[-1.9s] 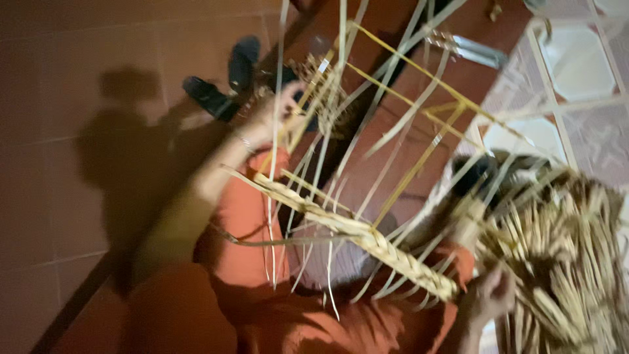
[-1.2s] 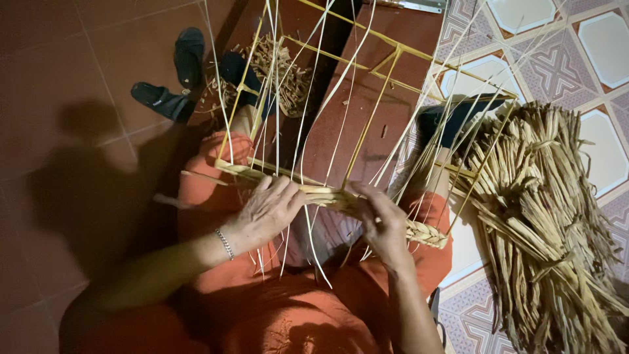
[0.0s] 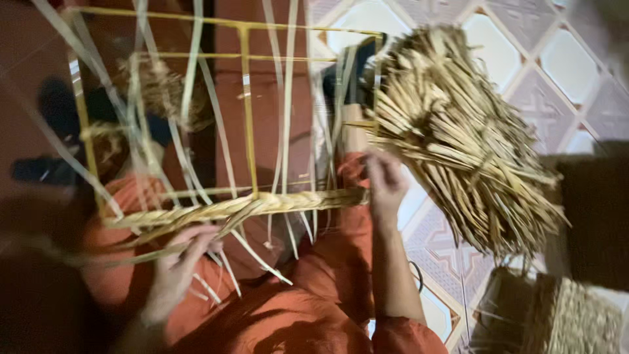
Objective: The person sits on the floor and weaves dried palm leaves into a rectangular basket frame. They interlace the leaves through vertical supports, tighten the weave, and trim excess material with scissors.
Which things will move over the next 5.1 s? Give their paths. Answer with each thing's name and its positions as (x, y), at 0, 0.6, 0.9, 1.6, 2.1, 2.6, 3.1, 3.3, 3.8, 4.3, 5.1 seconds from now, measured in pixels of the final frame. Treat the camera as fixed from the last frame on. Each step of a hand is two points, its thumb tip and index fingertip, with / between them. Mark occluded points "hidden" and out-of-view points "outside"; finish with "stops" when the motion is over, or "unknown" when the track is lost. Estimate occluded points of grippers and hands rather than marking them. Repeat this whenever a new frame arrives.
yellow wire basket frame with braided edge: (231, 128) (235, 132) (245, 124) (252, 126) (257, 130) (259, 128) (257, 126) (258, 126) (256, 129) (262, 126) (261, 128)
dried palm leaf strip: hidden (440, 151) (293, 210) (60, 216) hidden hidden hidden hidden hidden hidden hidden
left hand: (204, 237)/(216, 228) (241, 261)/(250, 252) (278, 243)/(276, 217) (168, 203)/(166, 204) (256, 204)/(247, 199) (211, 226)/(219, 215) (236, 184)/(239, 180) (246, 166)/(236, 170) (223, 220)/(217, 194) (208, 213)/(213, 203) (195, 200)/(190, 192)
right hand: (370, 163)/(369, 155) (401, 147)/(398, 131) (316, 229)/(308, 225) (264, 216)/(250, 197) (271, 203)/(261, 192) (256, 190)/(240, 183) (254, 194)/(253, 189) (255, 192)/(257, 186) (244, 196)/(243, 193) (245, 187)/(248, 191) (239, 198)/(237, 196)

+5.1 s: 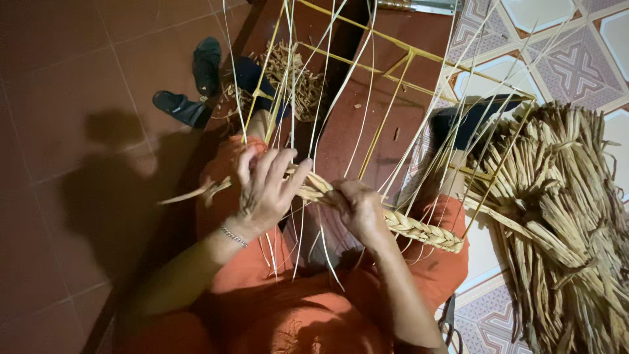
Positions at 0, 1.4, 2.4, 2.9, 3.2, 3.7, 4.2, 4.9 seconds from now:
left hand: (303, 178)/(304, 169) (297, 183)/(291, 181) (236, 192)/(235, 188) (231, 188)/(227, 188) (262, 218)/(261, 207) (293, 185)/(296, 178) (303, 178)/(307, 182) (277, 182)/(281, 178)
right hand: (333, 192)/(331, 190) (325, 182)/(329, 186) (349, 164)/(348, 150) (325, 168)/(335, 161) (321, 169)/(323, 153) (315, 186)/(312, 183) (314, 182)/(309, 175) (307, 181)/(307, 177)

